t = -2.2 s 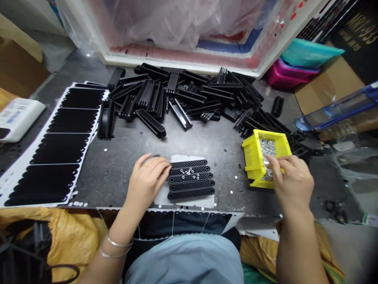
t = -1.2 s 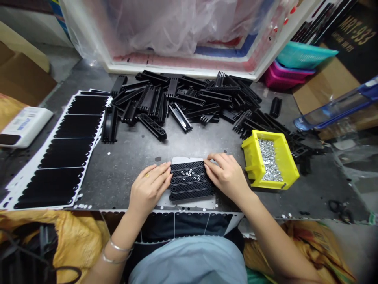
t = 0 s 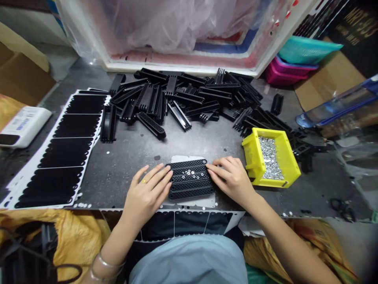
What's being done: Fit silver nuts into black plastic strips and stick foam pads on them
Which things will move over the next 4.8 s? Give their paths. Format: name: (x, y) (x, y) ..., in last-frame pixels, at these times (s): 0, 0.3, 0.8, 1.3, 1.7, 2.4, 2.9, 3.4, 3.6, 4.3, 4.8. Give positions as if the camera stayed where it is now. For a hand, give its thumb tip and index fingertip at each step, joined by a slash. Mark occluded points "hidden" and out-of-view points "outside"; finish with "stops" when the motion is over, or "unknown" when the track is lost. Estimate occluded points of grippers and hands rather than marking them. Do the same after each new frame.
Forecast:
left hand: (168, 184)/(174, 175) (170, 185)/(176, 176) (175, 182)/(181, 178) (171, 187)/(177, 183) (178, 188)/(184, 181) (171, 185)/(176, 182) (171, 193)/(175, 193) (176, 204)/(177, 194) (175, 201)/(176, 194) stops
right hand: (211, 172)/(206, 167) (211, 178)/(205, 170) (206, 178)/(204, 175) (214, 182)/(211, 178) (204, 182)/(203, 177) (213, 194)/(211, 183) (197, 180)/(198, 178) (219, 194)/(215, 191) (216, 198)/(212, 194) (221, 205)/(213, 198) (220, 209)/(212, 202)

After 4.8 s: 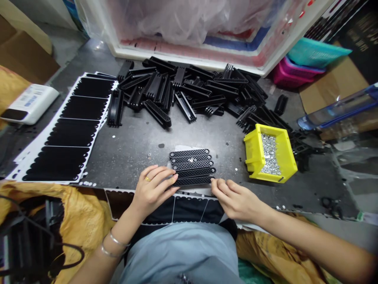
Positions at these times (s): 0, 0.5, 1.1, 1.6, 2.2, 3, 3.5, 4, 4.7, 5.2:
white backing sheet of black foam pads: (184, 210) (184, 210) (184, 210) (184, 210) (184, 210) (184, 210) (169, 209) (169, 211) (185, 210) (185, 210)
black foam pad: hidden hidden hidden hidden hidden hidden hidden (247, 198) (186, 184) (191, 180)
left hand: (176, 184)/(178, 179) (189, 182)/(176, 148) (172, 177)/(172, 148) (175, 175)/(173, 148) (196, 190)/(177, 153) (196, 207)/(207, 192) (227, 202)/(226, 206) (213, 198)/(216, 192) (171, 180)/(173, 184) (171, 180)/(170, 184)
right hand: (218, 195)/(212, 189) (198, 163)/(195, 162) (176, 194)/(173, 187) (177, 200)/(176, 188) (226, 163)/(218, 155) unknown

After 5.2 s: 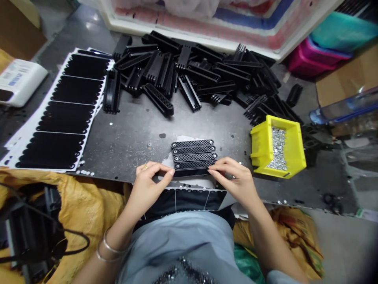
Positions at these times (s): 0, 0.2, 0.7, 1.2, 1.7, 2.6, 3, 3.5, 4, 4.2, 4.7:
white backing sheet of black foam pads: (186, 201) (186, 201) (172, 201) (183, 203) (187, 201) (187, 201) (187, 201) (187, 201) (182, 202) (181, 200) (186, 201)
black foam pad: hidden hidden hidden (244, 224) (247, 197) (186, 167) (187, 168) (193, 165) stops
black foam pad: hidden hidden hidden hidden hidden hidden hidden hidden hidden (215, 190) (199, 166)
left hand: (172, 172)/(171, 176) (171, 172)/(170, 175) (209, 205)/(216, 202) (208, 201)/(217, 200) (224, 171)/(213, 139) (171, 165)/(174, 169) (175, 165)/(174, 169) (174, 164)/(172, 169) (204, 192)/(212, 182) (205, 188)/(212, 182) (182, 172)/(185, 170)
right hand: (215, 173)/(210, 171) (214, 173)/(208, 171) (221, 200)/(216, 189) (253, 226)/(256, 227) (252, 202)/(253, 192) (185, 171)/(180, 171) (193, 172)/(187, 168) (219, 163)/(213, 160) (223, 193)/(215, 186) (219, 199)/(213, 193) (206, 167)/(198, 155)

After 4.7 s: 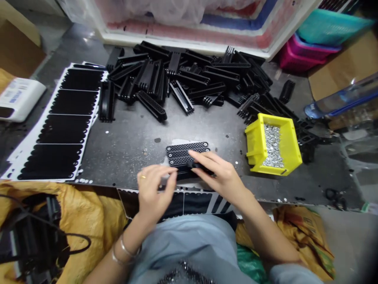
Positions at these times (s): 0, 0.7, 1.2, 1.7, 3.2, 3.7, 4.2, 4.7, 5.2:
black foam pad: (192, 168) (179, 163) (187, 161) (184, 162) stops
black foam pad: hidden hidden hidden hidden (192, 162) (172, 157) (184, 154) stops
left hand: (176, 176)/(179, 174) (168, 161)/(167, 167) (168, 161)/(166, 167) (161, 173)/(169, 167) (182, 194)/(190, 190) (164, 155)/(168, 158) (167, 154)/(166, 160) (168, 177)/(170, 178) (187, 203)/(198, 200)
right hand: (199, 169)/(189, 158) (185, 166)/(182, 161) (207, 158)/(202, 158) (182, 181)/(181, 161) (204, 168)/(198, 155) (174, 159)/(170, 159) (202, 151)/(199, 151) (210, 184)/(202, 178) (239, 218)/(235, 210)

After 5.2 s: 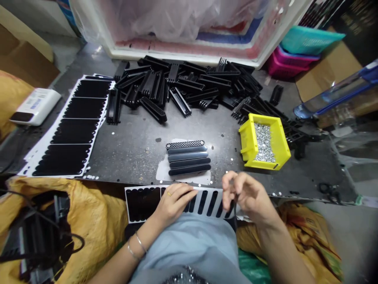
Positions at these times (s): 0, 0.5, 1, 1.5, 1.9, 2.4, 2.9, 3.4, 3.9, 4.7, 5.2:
row of five black plastic strips: (188, 157) (188, 157) (188, 157) (188, 157) (188, 157) (188, 157) (217, 165) (187, 158) stops
white backing sheet of black foam pads: (183, 203) (184, 201) (184, 201) (184, 201) (184, 201) (184, 201) (184, 201) (184, 201) (177, 203) (172, 202) (182, 198)
black foam pad: (232, 205) (171, 148) (171, 148) (172, 148) (183, 145) (186, 145) hidden hidden hidden hidden hidden
black foam pad: hidden hidden hidden hidden hidden hidden hidden hidden hidden (222, 197) (196, 172)
left hand: (187, 198)/(197, 193) (162, 144)/(168, 145) (166, 145)/(168, 148) (166, 145)/(168, 148) (167, 145)/(167, 149) (171, 146)/(169, 142) (214, 186)/(198, 138) (187, 184)/(162, 140) (227, 199)/(232, 178) (212, 186)/(217, 187) (181, 174)/(184, 172)
right hand: (231, 201)/(229, 196) (171, 149)/(168, 151) (172, 151)/(168, 151) (172, 149)/(169, 151) (198, 141)/(195, 143) (212, 139)/(208, 138) (200, 192)/(220, 132) (191, 156)/(200, 131) (234, 194)/(228, 193) (225, 194)/(222, 189) (198, 175)/(188, 163)

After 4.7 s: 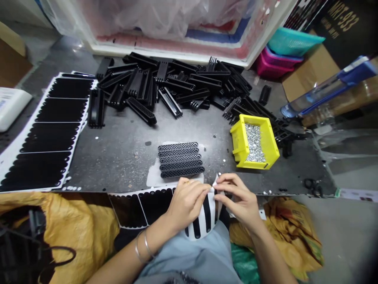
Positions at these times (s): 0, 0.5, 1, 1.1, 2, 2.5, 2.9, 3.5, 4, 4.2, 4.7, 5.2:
white backing sheet of black foam pads: (165, 208) (175, 205) (175, 205) (175, 205) (164, 209) (173, 206) (173, 206) (173, 206) (173, 206) (173, 206) (181, 203) (177, 208)
black foam pad: (216, 201) (189, 177) (172, 177) (172, 177) (178, 175) stops
black foam pad: hidden hidden hidden hidden (207, 203) (190, 173) (167, 168) (168, 169) (178, 168) (180, 166) (169, 167) (169, 167)
black foam pad: hidden hidden hidden hidden hidden hidden hidden hidden (194, 203) (194, 203) (194, 203) (215, 225)
left hand: (205, 191)/(211, 191) (173, 180)/(176, 178) (161, 175)/(163, 180) (162, 174)/(161, 180) (197, 204)/(207, 196) (165, 181)/(168, 177) (158, 167)/(162, 169) (161, 167)/(161, 171) (162, 167)/(159, 174) (159, 167)/(159, 169) (195, 174)/(211, 164) (186, 207)/(194, 204)
right hand: (218, 198)/(216, 193) (190, 180)/(180, 169) (167, 180)/(163, 179) (171, 181)/(168, 178) (213, 199)/(207, 192) (193, 175)/(184, 159) (169, 173)/(164, 172) (169, 172)/(163, 171) (197, 165)/(190, 164) (204, 165)/(196, 158) (226, 192)/(220, 183) (225, 205)/(222, 205)

